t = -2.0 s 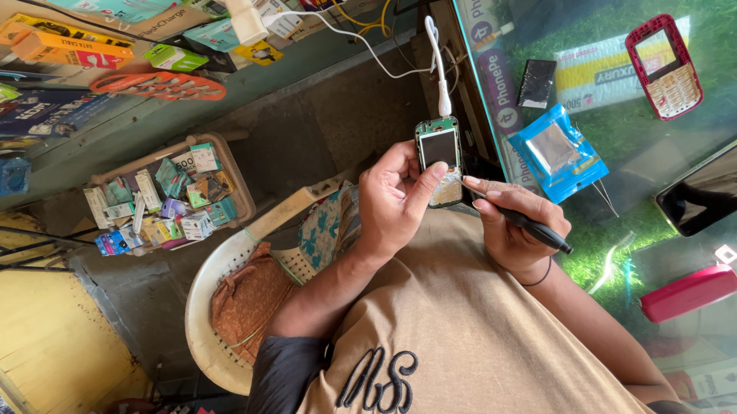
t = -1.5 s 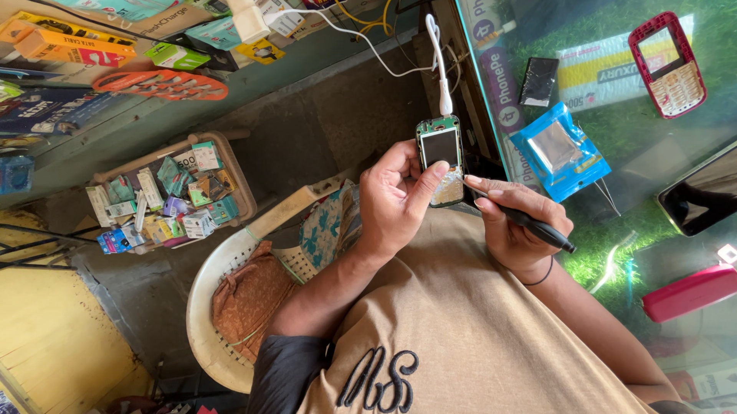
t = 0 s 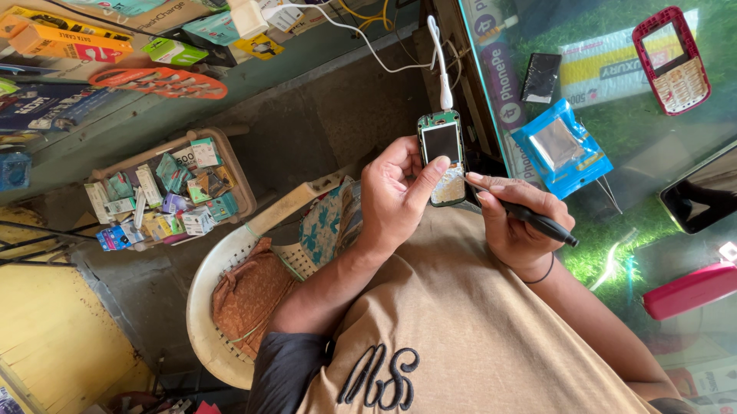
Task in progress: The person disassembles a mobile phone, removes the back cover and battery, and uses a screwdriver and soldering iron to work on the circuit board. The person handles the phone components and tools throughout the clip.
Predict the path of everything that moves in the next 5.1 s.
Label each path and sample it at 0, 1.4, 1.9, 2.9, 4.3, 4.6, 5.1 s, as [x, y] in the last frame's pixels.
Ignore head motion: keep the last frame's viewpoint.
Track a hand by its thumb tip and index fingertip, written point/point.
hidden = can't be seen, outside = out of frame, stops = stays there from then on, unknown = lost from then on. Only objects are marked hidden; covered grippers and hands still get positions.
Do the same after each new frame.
opened keypad phone with exposed circuit board: [442, 158] [440, 155] [437, 156] [412, 156] [409, 158] stops
black-handled screwdriver: [531, 216] [527, 210] [524, 210] [490, 211] stops
left hand: [445, 160]/[442, 149] [442, 157]/[439, 145] [440, 159]/[438, 148] [415, 160]/[409, 154] [412, 163]/[405, 159] stops
right hand: [485, 191]/[506, 185] [478, 186]/[498, 180] [478, 185]/[498, 180] [448, 192]/[468, 186] [446, 194]/[465, 190] stops

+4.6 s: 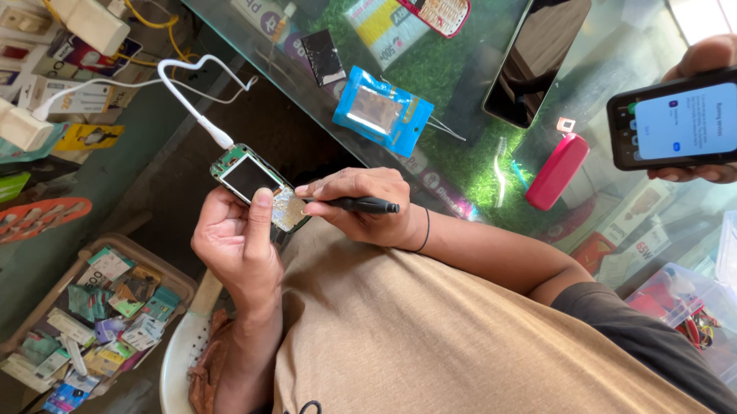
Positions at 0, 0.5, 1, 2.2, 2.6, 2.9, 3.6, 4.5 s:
opened keypad phone with exposed circuit board: [259, 187] [259, 189] [256, 189] [256, 185] [257, 185] [254, 183] [258, 186] [284, 158]
black-handled screwdriver: [355, 204] [354, 204] [360, 206] [562, 188] [531, 192] [511, 199] [376, 217] [386, 175]
left hand: [264, 191]/[257, 190] [264, 192]/[257, 191] [258, 192]/[252, 188] [259, 187]/[250, 175] [258, 187]/[250, 177] [256, 188]/[248, 176] [263, 189]/[252, 175] [283, 163]/[278, 149]
right hand: [307, 207]/[322, 192] [306, 210]/[321, 194] [311, 215]/[321, 195] [544, 166]/[551, 201] [511, 174]/[523, 204] [485, 185]/[501, 206] [355, 213]/[353, 206] [357, 178]/[352, 158]

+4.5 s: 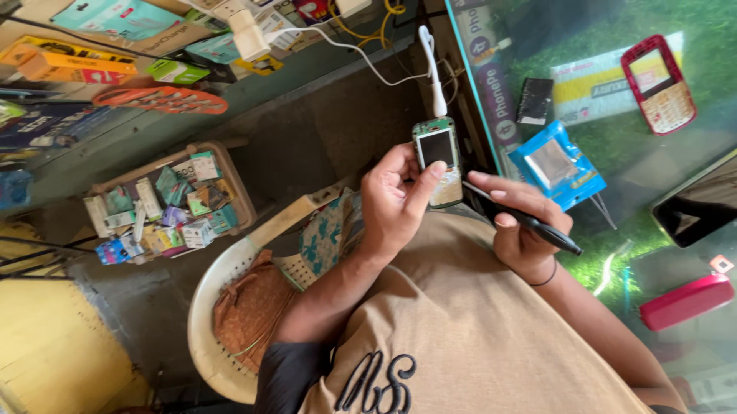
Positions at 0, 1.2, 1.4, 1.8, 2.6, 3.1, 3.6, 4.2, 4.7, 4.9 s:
opened keypad phone with exposed circuit board: [438, 162] [446, 161] [446, 162] [448, 163] [450, 165] [450, 164] [448, 166] [432, 188] [438, 226] [433, 229]
black-handled screwdriver: [527, 222] [529, 219] [531, 217] [532, 218] [533, 221] [534, 220] [533, 218] [528, 174] [481, 155] [481, 153]
white charging cable: [411, 77] [411, 77] [411, 77] [411, 77] [411, 77] [411, 77] [411, 77] [411, 77] [398, 112] [397, 115]
left hand: [437, 166]/[436, 152] [449, 164]/[445, 152] [449, 164]/[447, 152] [449, 164]/[447, 152] [451, 168]/[449, 157] [452, 167]/[449, 155] [450, 168]/[447, 160] [432, 190]/[431, 180] [436, 229]/[433, 221] [432, 234]/[431, 224]
right hand: [499, 211]/[501, 191] [492, 205]/[502, 189] [494, 199]/[502, 190] [498, 199]/[505, 188] [497, 198]/[505, 188] [496, 196]/[506, 188] [495, 194]/[504, 187] [505, 166]/[497, 157] [461, 183]/[456, 178] [457, 181]/[450, 175]

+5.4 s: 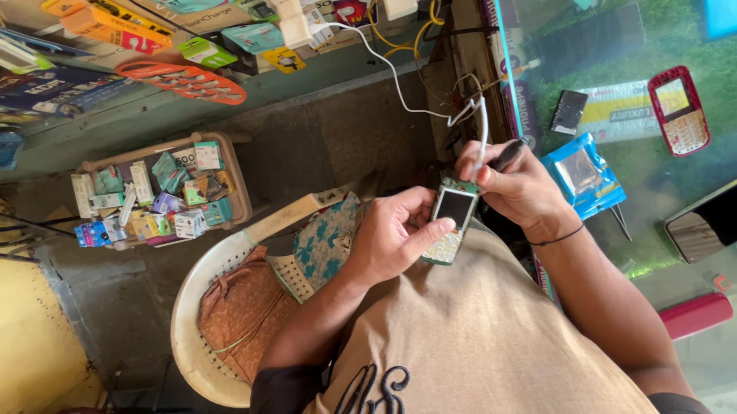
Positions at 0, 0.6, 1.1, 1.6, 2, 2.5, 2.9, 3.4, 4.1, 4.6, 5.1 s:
opened keypad phone with exposed circuit board: [450, 221] [433, 204] [420, 193] [442, 191] [454, 194] [448, 192] [448, 194] [456, 213] [470, 221] [503, 217] [503, 202]
black-handled screwdriver: [506, 158] [494, 141] [510, 173] [483, 245] [474, 255] [471, 283] [471, 289] [463, 289] [539, 262] [603, 217] [581, 210]
white charging cable: [432, 113] [430, 93] [361, 50] stops
left hand: [448, 224]/[446, 218] [431, 213]/[434, 189] [413, 186]/[444, 170] [410, 161]/[468, 179] [429, 172]/[478, 186] [433, 174]/[473, 181] [439, 178]/[474, 185] [450, 197]/[478, 202] [445, 217]/[490, 208] [450, 133]/[536, 176] [486, 153]/[520, 193]
right hand: [481, 177]/[469, 179] [468, 148]/[470, 150] [467, 177]/[479, 168] [458, 227]/[468, 212] [469, 238]/[459, 220] [456, 242]/[467, 231] [454, 249]/[470, 236] [468, 248]/[474, 216] [504, 257]/[503, 241] [545, 237]/[544, 215] [542, 215]/[546, 189]

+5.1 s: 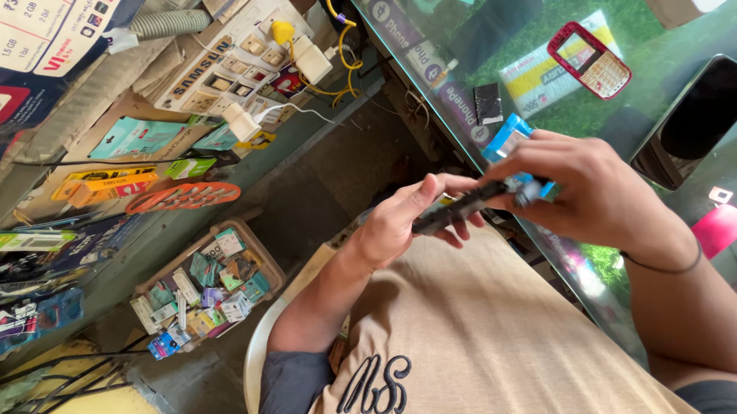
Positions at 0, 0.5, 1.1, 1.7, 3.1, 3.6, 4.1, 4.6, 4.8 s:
opened keypad phone with exposed circuit board: [461, 207] [482, 236] [493, 237] [492, 194] [472, 167] [493, 183] [519, 211] [532, 213] [524, 204]
black-handled screwdriver: [529, 190] [573, 284] [572, 287] [547, 246] [625, 264] [579, 275] [724, 315] [601, 226] [596, 220]
black phone battery with label: hidden hidden hidden hidden [572, 196] [571, 223] [580, 212] stops
left hand: [424, 174]/[478, 189] [465, 224]/[486, 192] [506, 273]/[506, 196] [477, 213]/[505, 171] [440, 150]/[498, 139] [463, 171]/[527, 159] [508, 249]/[534, 179] [533, 223]/[610, 203] [531, 245]/[601, 183]
right hand: [499, 206]/[490, 183] [531, 237]/[525, 222] [547, 237]/[533, 219] [488, 220]/[518, 192] [580, 217]/[594, 216] [571, 255]/[571, 242] [680, 245]/[672, 241] [568, 234]/[549, 223] [552, 223]/[541, 213]

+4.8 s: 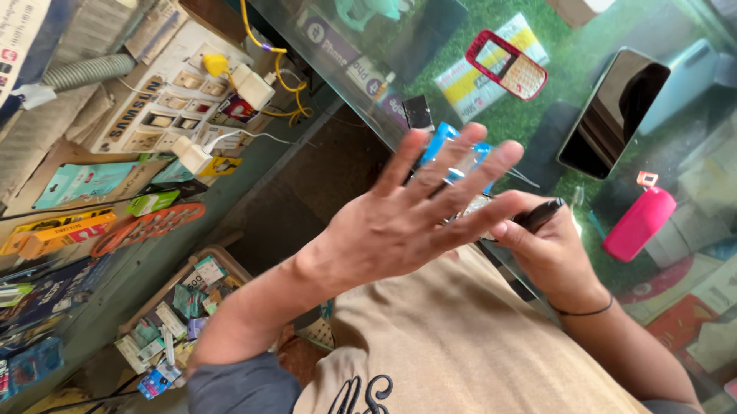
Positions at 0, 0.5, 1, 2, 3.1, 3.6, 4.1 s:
opened keypad phone with exposed circuit board: [470, 207] [442, 192] [443, 203] [413, 192] [414, 196] stops
black-handled screwdriver: [537, 215] [508, 214] [515, 208] [540, 262] [526, 252] [531, 263] [534, 208]
left hand: [469, 250]/[509, 188] [425, 203]/[430, 195] [421, 211]/[425, 203] [356, 176]/[413, 152] [359, 192]/[416, 160] [351, 188]/[413, 162] [355, 177]/[419, 158]
right hand: [497, 223]/[487, 214] [467, 223]/[461, 208] [482, 212]/[471, 216] [518, 261]/[506, 244] [486, 252]/[489, 239] [491, 246]/[501, 235] [518, 208]/[505, 201]

